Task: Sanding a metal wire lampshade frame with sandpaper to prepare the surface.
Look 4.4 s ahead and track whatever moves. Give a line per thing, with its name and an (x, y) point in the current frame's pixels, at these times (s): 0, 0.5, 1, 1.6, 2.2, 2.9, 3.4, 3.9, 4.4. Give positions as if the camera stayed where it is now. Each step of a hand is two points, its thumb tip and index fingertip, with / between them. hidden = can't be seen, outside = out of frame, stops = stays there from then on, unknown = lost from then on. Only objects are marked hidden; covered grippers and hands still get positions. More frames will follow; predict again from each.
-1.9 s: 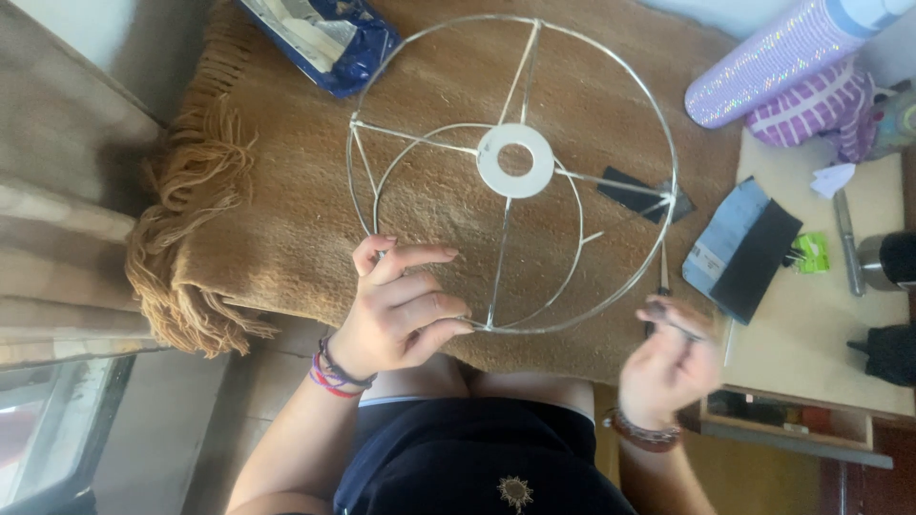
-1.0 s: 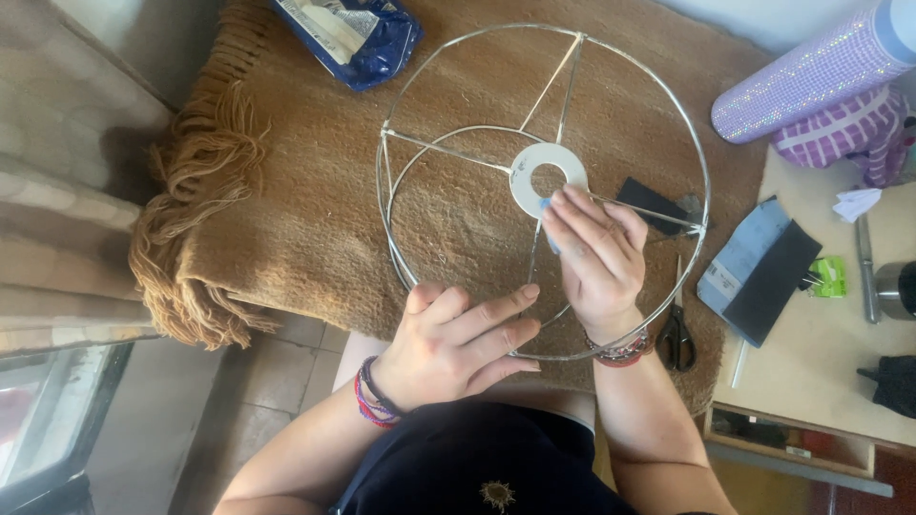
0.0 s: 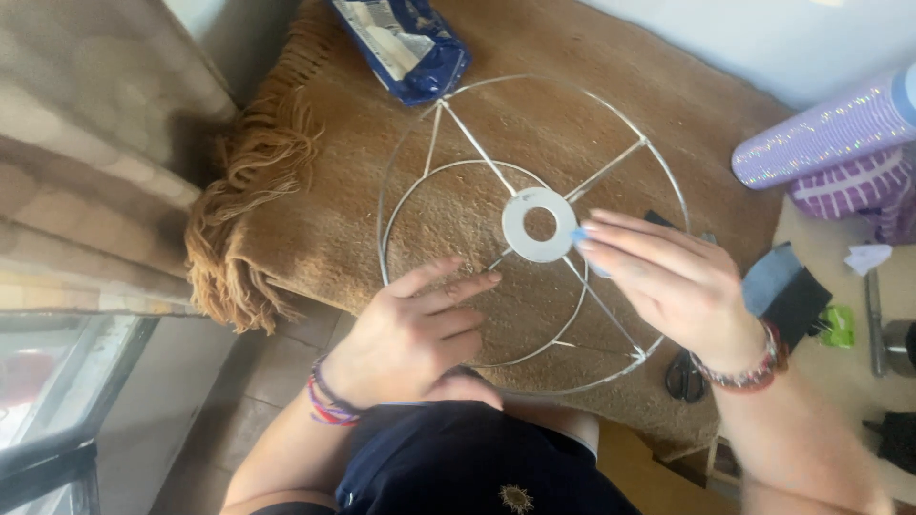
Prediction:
small blue-backed sandpaper piece: (582, 239) (507, 236) (502, 224) (501, 204) (519, 186) (519, 183) (517, 204) (508, 225) (500, 240)
left hand: (505, 406)/(458, 354) (486, 402)/(440, 353) (487, 393)/(439, 353) (468, 286)/(461, 289) (464, 275)/(459, 292) (471, 280)/(461, 291) stops
right hand: (595, 261)/(582, 250) (539, 258)/(507, 250) (530, 250)/(501, 243) (532, 224)/(499, 223) (548, 209)/(520, 209) (547, 207)/(523, 204) (532, 237)/(508, 234) (530, 255)/(503, 245) (529, 266)/(500, 264)

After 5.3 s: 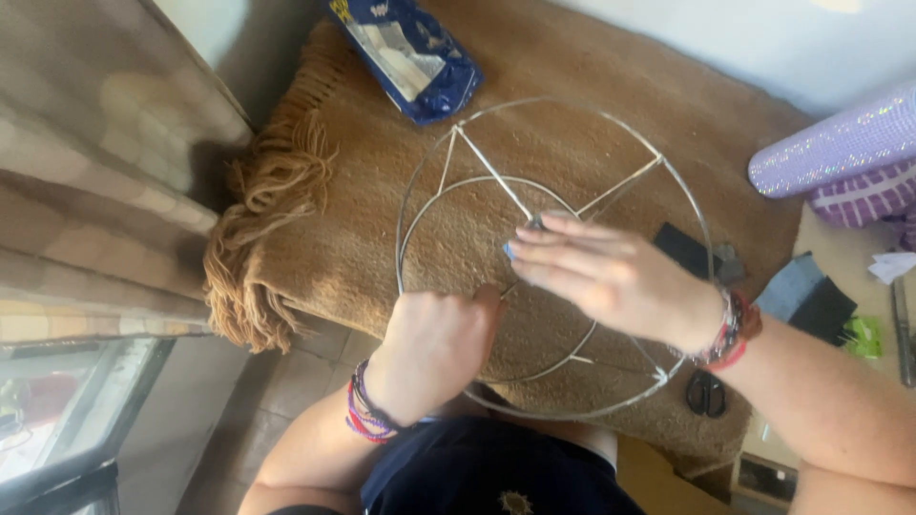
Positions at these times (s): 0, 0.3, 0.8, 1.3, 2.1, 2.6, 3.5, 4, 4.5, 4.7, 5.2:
small blue-backed sandpaper piece: (511, 250) (524, 224) (550, 205) (546, 214) (573, 241) (583, 241) (643, 235) (587, 241) (572, 277) (583, 255) (588, 247)
right hand: (544, 277)/(518, 273) (555, 248)/(528, 245) (577, 225)/(552, 223) (573, 231)/(548, 234) (604, 266)/(573, 268) (602, 268)/(582, 265) (654, 226)/(633, 207) (596, 256)/(598, 219) (603, 283)/(575, 276) (604, 268)/(581, 264) (612, 263)/(590, 256)

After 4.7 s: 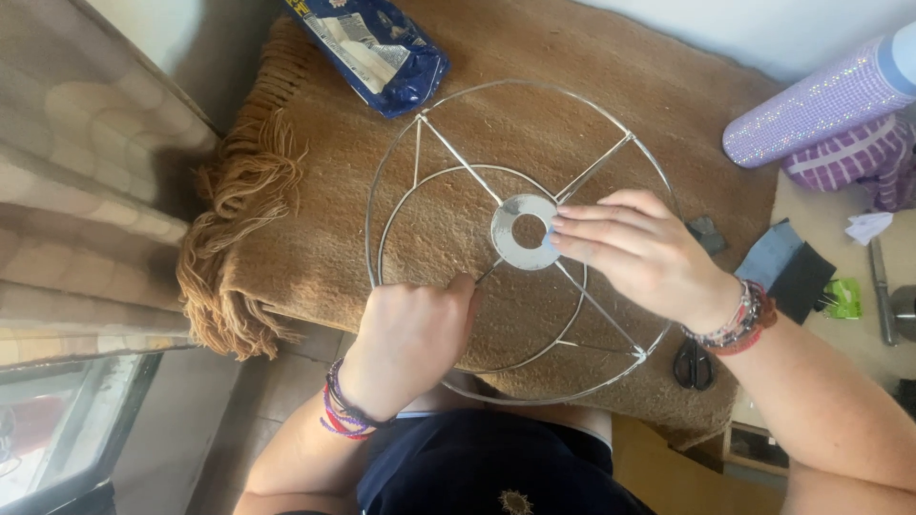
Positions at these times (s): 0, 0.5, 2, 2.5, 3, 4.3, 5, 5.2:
small blue-backed sandpaper piece: (554, 235) (560, 227) (535, 270) (545, 235) (544, 194) (544, 230) (498, 248) (512, 255)
right hand: (576, 246)/(553, 244) (585, 241)/(562, 235) (559, 291)/(534, 285) (563, 244)/(545, 229) (566, 208)/(543, 203) (571, 248)/(541, 242) (520, 267)/(500, 262) (536, 278)/(512, 272)

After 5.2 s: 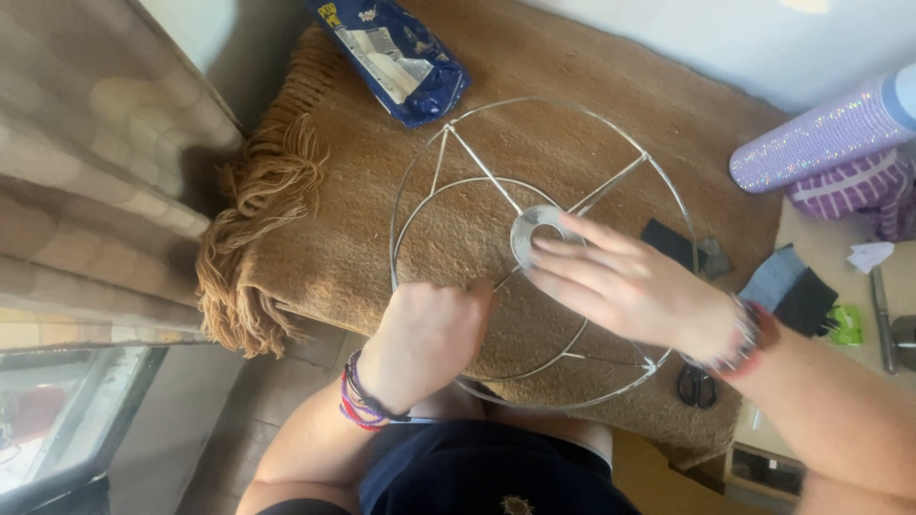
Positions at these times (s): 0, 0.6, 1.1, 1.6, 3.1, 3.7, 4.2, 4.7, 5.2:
metal wire lampshade frame: (547, 240) (544, 239) (548, 238) (545, 243) (583, 258) (596, 263) (628, 277) (621, 295) (607, 282)
small blue-backed sandpaper piece: (530, 263) (539, 276) (537, 264) (568, 251) (775, 331) (736, 335) (735, 287) (654, 278) (582, 307)
left hand: (477, 295)/(466, 316) (477, 292)/(464, 313) (479, 295)/(467, 314) (478, 298)/(464, 316) (508, 304)/(477, 320) (526, 307)/(518, 304) (618, 296)/(633, 252) (633, 333)/(611, 263) (612, 315)/(602, 280)
right hand: (552, 286)/(529, 280) (562, 302)/(540, 295) (559, 287)/(537, 280) (580, 279)/(561, 266) (790, 337)/(766, 325) (741, 324)/(732, 325) (742, 278)/(730, 274) (659, 311)/(634, 283) (597, 354)/(573, 319)

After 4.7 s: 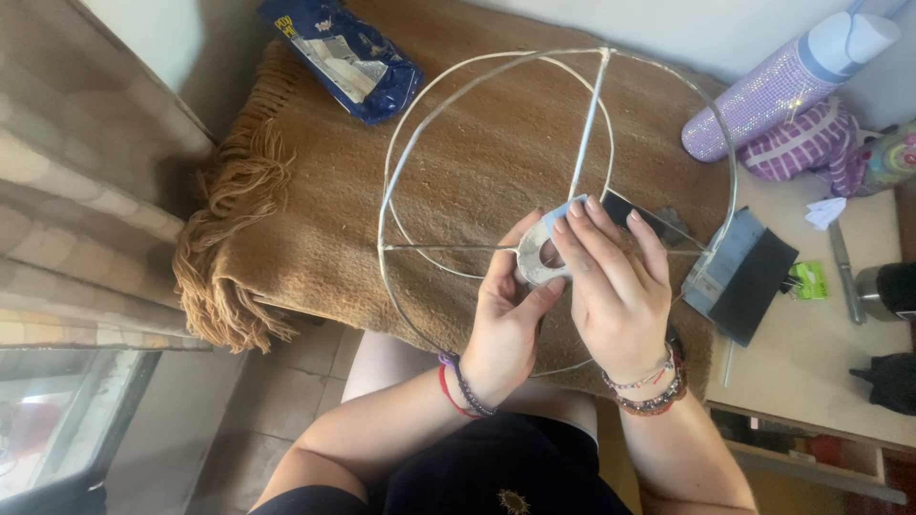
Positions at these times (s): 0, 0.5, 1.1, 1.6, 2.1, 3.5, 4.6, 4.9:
metal wire lampshade frame: (554, 246) (542, 237) (536, 227) (535, 234) (548, 255) (536, 228) (527, 214) (523, 210)
small blue-backed sandpaper piece: (564, 216) (501, 248) (529, 204) (563, 203) (576, 249) (582, 245) (522, 243) (546, 212)
left hand: (568, 279)/(543, 217) (551, 267)/(537, 235) (547, 266)/(538, 231) (539, 267)/(534, 218) (480, 220)/(538, 227) (478, 225)/(485, 225) (459, 219)/(481, 215) (456, 217)/(476, 213)
right hand: (570, 245)/(548, 223) (516, 288)/(497, 261) (542, 245)/(512, 228) (596, 221)/(567, 213) (580, 250)/(624, 211) (577, 262)/(582, 242) (517, 270)/(503, 265) (541, 237)/(533, 237)

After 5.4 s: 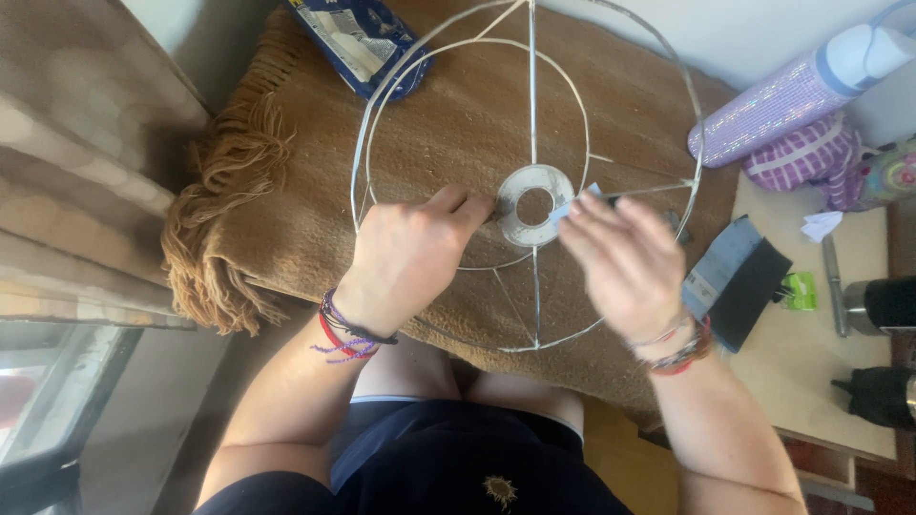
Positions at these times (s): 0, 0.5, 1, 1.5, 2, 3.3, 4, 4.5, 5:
metal wire lampshade frame: (535, 206) (534, 205) (533, 216) (535, 221) (533, 218) (544, 237) stops
small blue-backed sandpaper piece: (575, 206) (535, 231) (521, 248) (525, 252) (548, 234) (542, 213) (522, 232) (535, 217) (550, 200)
left hand: (466, 209)/(482, 208) (468, 207)/(481, 210) (466, 217)/(477, 222) (469, 218)/(477, 223) (471, 214)/(479, 217) (472, 240)/(468, 241) (471, 236)/(467, 241) (474, 237)/(472, 239) (471, 234)/(474, 238)
right hand: (576, 230)/(560, 225) (550, 259)/(528, 256) (536, 274)/(503, 273) (540, 277)/(511, 276) (560, 260)/(535, 255) (554, 247)/(532, 245) (516, 265)/(493, 265) (536, 256)/(511, 257) (581, 219)/(549, 225)

